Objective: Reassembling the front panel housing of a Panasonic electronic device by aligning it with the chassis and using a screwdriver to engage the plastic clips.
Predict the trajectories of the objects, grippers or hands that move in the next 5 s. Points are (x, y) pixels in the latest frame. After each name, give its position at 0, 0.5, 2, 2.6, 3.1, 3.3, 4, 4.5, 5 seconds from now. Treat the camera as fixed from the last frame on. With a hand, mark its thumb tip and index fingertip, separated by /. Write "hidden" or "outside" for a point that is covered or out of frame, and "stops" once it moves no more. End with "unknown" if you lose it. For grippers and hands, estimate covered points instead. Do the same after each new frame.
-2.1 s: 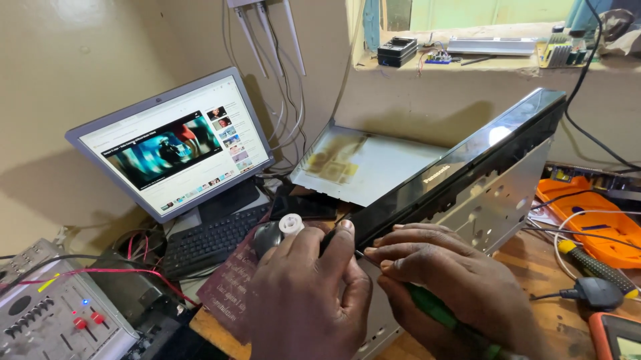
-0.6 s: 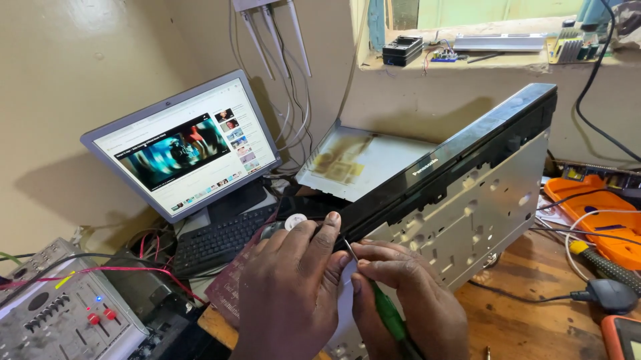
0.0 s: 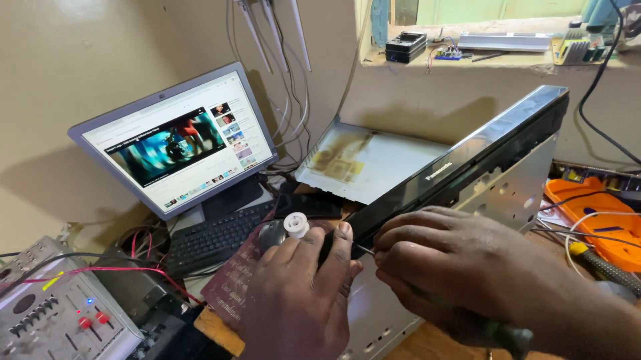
Panasonic DVD player with black front panel: (449, 208) (464, 225) (456, 225) (455, 220) (453, 217) (465, 219) (443, 244) (441, 258) (444, 245)
green-handled screwdriver: (446, 305) (476, 301) (427, 324) (414, 328) (476, 282) (405, 262) (485, 328) (457, 356) outside
left hand: (357, 268)/(351, 227) (358, 276)/(353, 233) (353, 269)/(346, 226) (353, 270)/(348, 226) (348, 273)/(345, 231) (348, 277)/(344, 239) (339, 309)/(322, 266) (338, 320)/(320, 258) (337, 317)/(322, 255)
right hand: (388, 276)/(382, 269) (409, 278)/(411, 275) (383, 286)/(383, 280) (375, 285)/(379, 292) (422, 244)/(403, 239) (364, 266)/(348, 244) (422, 288)/(394, 261) (399, 309)/(393, 304) (388, 316)/(380, 302)

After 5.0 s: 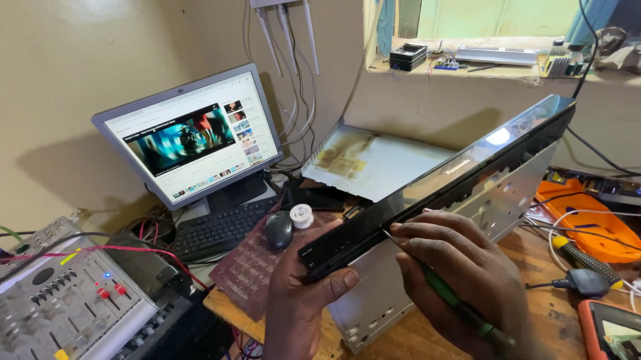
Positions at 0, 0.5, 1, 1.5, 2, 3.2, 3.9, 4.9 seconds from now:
Panasonic DVD player with black front panel: (446, 212) (444, 213) (439, 225) (448, 223) (433, 229) (432, 320) (430, 313) (436, 307)
green-handled screwdriver: (443, 290) (461, 280) (372, 280) (390, 279) (416, 224) outside outside hidden
left hand: (353, 270)/(338, 224) (359, 275)/(337, 227) (355, 278)/(345, 236) (366, 284)/(352, 253) (352, 271)/(329, 229) outside/(340, 359) outside outside/(332, 337)
right hand: (401, 256)/(394, 246) (411, 254)/(404, 247) (340, 282)/(310, 255) (404, 315)/(350, 262) (406, 217)/(388, 209) outside outside outside

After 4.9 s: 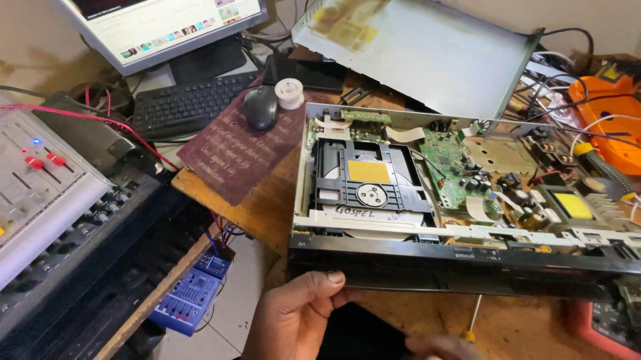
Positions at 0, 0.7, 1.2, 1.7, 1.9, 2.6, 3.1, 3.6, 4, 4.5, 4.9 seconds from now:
Panasonic DVD player with black front panel: (461, 200) (471, 194) (462, 185) (458, 192) (464, 192) (442, 194) (441, 185) (445, 184) (438, 188) (447, 185) (446, 181)
green-handled screwdriver: hidden (443, 289) (495, 347) outside (493, 358) (563, 355) (530, 337) (429, 299) (418, 298) (427, 319) (387, 312)
left hand: (335, 272)/(329, 223) (318, 216)/(343, 217) (341, 257)/(349, 237) (325, 236)/(338, 210) (320, 223)/(336, 207) (303, 227)/(323, 224) (315, 250)/(328, 251) (302, 249)/(318, 234) (303, 255)/(308, 230) (310, 257)/(319, 233) (330, 255)/(341, 248)
right hand: (422, 352)/(408, 340) (398, 257)/(367, 270) (462, 316)/(466, 301) (634, 322)/(555, 343) (454, 314)/(458, 299) (562, 345)/(554, 321) (504, 328)/(478, 313) (404, 283)/(391, 266) (392, 283)/(380, 267) (402, 305)/(401, 299) (360, 300)/(366, 281)

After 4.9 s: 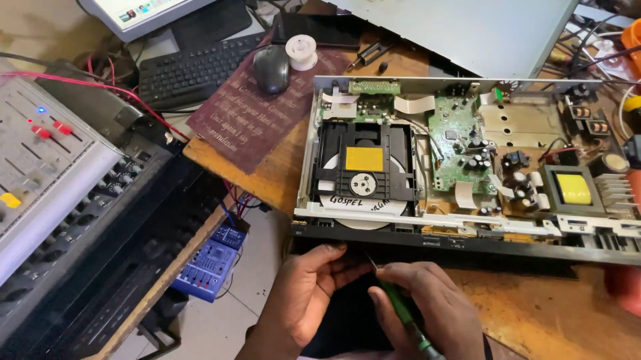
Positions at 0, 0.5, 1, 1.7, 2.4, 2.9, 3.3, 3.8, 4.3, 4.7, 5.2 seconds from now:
green-handled screwdriver: (401, 305) (433, 309) (476, 237) (457, 236) (456, 230) (453, 230) (452, 231) (456, 232) (450, 231) (449, 228) (446, 228)
left hand: (343, 245)/(354, 237) (349, 247)/(353, 233) (351, 247)/(370, 256) (355, 246)/(367, 234) (371, 251)/(383, 271) (375, 246)/(386, 284) (376, 248)/(389, 286) (304, 241)/(316, 232) (312, 230)/(333, 232) (313, 234)/(327, 237) (314, 236)/(319, 252)
right hand: (373, 292)/(380, 273) (406, 295)/(394, 278) (439, 257)/(446, 230) (419, 253)/(436, 231) (420, 253)/(435, 230) (412, 250)/(433, 234) (409, 248)/(433, 235) (410, 255)/(436, 231) (404, 252)/(433, 234) (401, 249)/(434, 235) (396, 247)/(432, 235)

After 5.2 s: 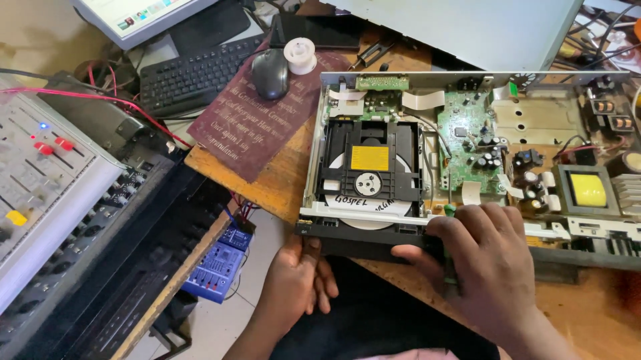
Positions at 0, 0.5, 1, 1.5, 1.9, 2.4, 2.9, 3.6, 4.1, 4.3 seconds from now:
Panasonic DVD player with black front panel: (473, 168) (475, 172) (478, 175) (480, 175) (481, 173) (481, 173) (482, 174) (477, 171) (478, 182) (478, 181)
green-handled screwdriver: (450, 230) (503, 286) (396, 317) (389, 299) (377, 285) (384, 288) (388, 296) (619, 330) (635, 308) (638, 308)
left hand: (316, 240)/(322, 256) (313, 238)/(332, 240) (317, 238)/(336, 238) (322, 237)/(341, 234) (330, 219)/(331, 217) (328, 220)/(328, 222) (328, 223)/(329, 221) (323, 226)/(324, 207) (317, 230)/(308, 181) (319, 231)/(318, 197)
right hand: (399, 251)/(435, 238) (459, 270)/(448, 248) (376, 303)/(364, 281) (375, 294)/(368, 277) (364, 300)/(358, 284) (370, 286)/(365, 295) (383, 302)/(357, 288) (617, 341)/(573, 319) (588, 273)/(578, 283) (598, 273)/(574, 274)

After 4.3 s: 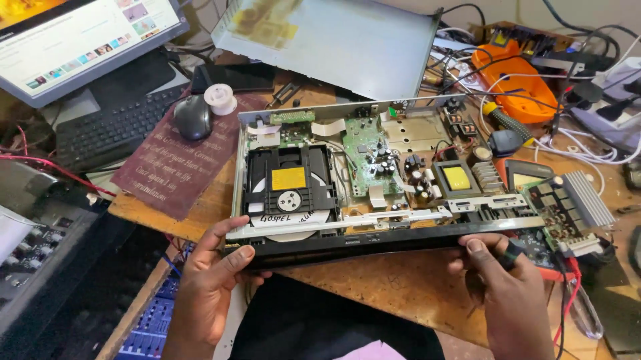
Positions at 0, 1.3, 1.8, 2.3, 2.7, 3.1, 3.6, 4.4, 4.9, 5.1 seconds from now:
Panasonic DVD player with black front panel: (376, 182) (449, 208) (511, 214) (472, 192) (416, 149) (351, 99) (343, 89) (318, 62) (304, 67) (307, 69)
green-handled screwdriver: (504, 260) hidden hidden (610, 278) (438, 283) hidden hidden hidden (408, 176) (357, 138)
blue and yellow screwdriver: hidden hidden hidden hidden hidden (217, 278) (312, 234) (467, 197) hidden hidden
right hand: (474, 240)/(461, 245) (518, 255)/(514, 236) unknown

